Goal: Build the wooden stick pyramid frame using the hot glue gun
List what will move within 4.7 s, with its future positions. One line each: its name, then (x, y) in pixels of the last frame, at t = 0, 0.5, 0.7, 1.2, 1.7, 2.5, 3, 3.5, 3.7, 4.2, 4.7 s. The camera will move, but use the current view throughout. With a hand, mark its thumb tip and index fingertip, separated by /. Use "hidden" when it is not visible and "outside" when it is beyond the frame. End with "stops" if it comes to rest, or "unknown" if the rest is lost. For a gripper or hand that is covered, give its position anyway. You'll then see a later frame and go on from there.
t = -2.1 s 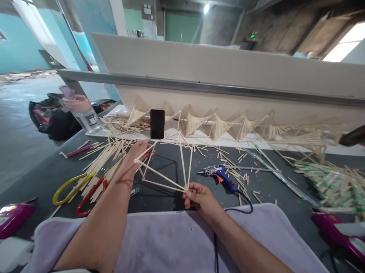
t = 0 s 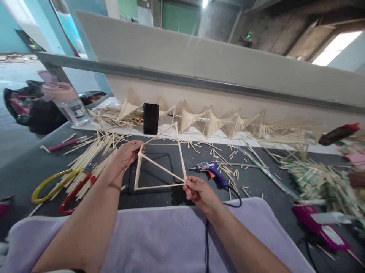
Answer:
wooden stick pyramid frame: (161, 161) (162, 161) (163, 160) (160, 160) (162, 154) (188, 144) (182, 144) stops
left hand: (143, 144)/(142, 145) (143, 147)/(143, 144) (143, 146)/(143, 144) (145, 144)/(144, 143) (145, 142)/(148, 138) (187, 170)/(186, 165) (196, 173)/(191, 174) (197, 174)/(192, 175) (196, 173)/(191, 175) (196, 171)/(192, 174) (197, 170)/(192, 176)
right hand: (186, 181)/(185, 184) (188, 180)/(187, 182) (189, 180)/(188, 182) (188, 182)/(187, 183) (191, 181)/(189, 181) (195, 173)/(194, 173) stops

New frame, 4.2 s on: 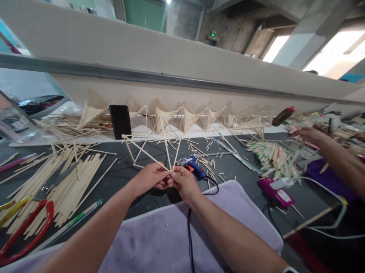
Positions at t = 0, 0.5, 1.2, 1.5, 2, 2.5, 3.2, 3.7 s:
wooden stick pyramid frame: (154, 144) (155, 145) (157, 140) (156, 140) (158, 141) (158, 139) (157, 140) (148, 149)
left hand: (173, 171)/(170, 174) (173, 170)/(170, 176) (172, 171)/(170, 177) (173, 170)/(171, 176) (172, 171)/(172, 176) (172, 171)/(172, 179) (173, 171)/(173, 176) (171, 185)/(171, 177)

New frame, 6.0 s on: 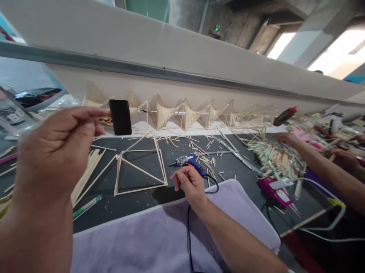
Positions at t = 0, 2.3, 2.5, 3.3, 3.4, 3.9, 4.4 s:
right hand: (180, 174)/(177, 176) (168, 216)/(165, 219) unknown

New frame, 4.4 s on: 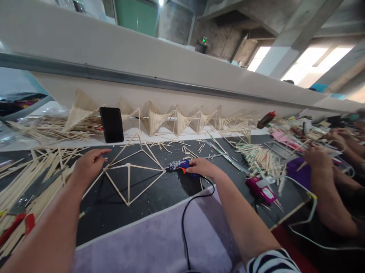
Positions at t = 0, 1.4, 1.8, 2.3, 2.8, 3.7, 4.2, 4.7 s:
wooden stick pyramid frame: (133, 168) (133, 168) (134, 170) (142, 171) (143, 171) (139, 167) stops
blue hot glue gun: (184, 165) (186, 157) (179, 165) (184, 158) (184, 159) (175, 152) (182, 144) hidden
left hand: (102, 158)/(110, 152) (107, 159)/(113, 154) (105, 160)/(112, 154) (115, 160)/(119, 156) (101, 182)/(114, 170) (117, 174)/(121, 165) (143, 156)/(150, 153) (207, 166)/(216, 177)
right hand: (187, 171)/(190, 172) (176, 163)/(177, 161) (169, 171)/(171, 168) (176, 162)/(177, 158) (176, 163)/(178, 159) (168, 159)/(168, 154) (174, 151)/(174, 149) unknown

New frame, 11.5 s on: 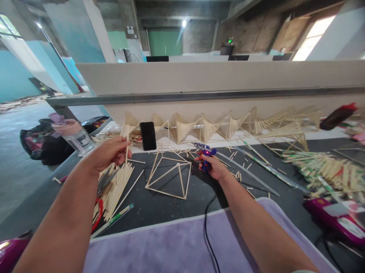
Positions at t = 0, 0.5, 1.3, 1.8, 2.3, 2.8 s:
blue hot glue gun: (206, 154) (214, 142) (206, 151) (204, 158) (199, 157) (204, 151)
single wooden stick: (127, 149) (156, 145) (133, 140) (134, 142) stops
left hand: (133, 144)/(132, 148) (160, 141)/(158, 142) (134, 135)/(137, 137) (139, 139)/(141, 140) (141, 139)/(144, 141) (142, 137)/(143, 142)
right hand: (203, 156)/(200, 154) (203, 151)/(204, 146) (198, 156)/(199, 154) (205, 154)/(201, 158) (201, 153)/(196, 157) (204, 151)/(201, 153)

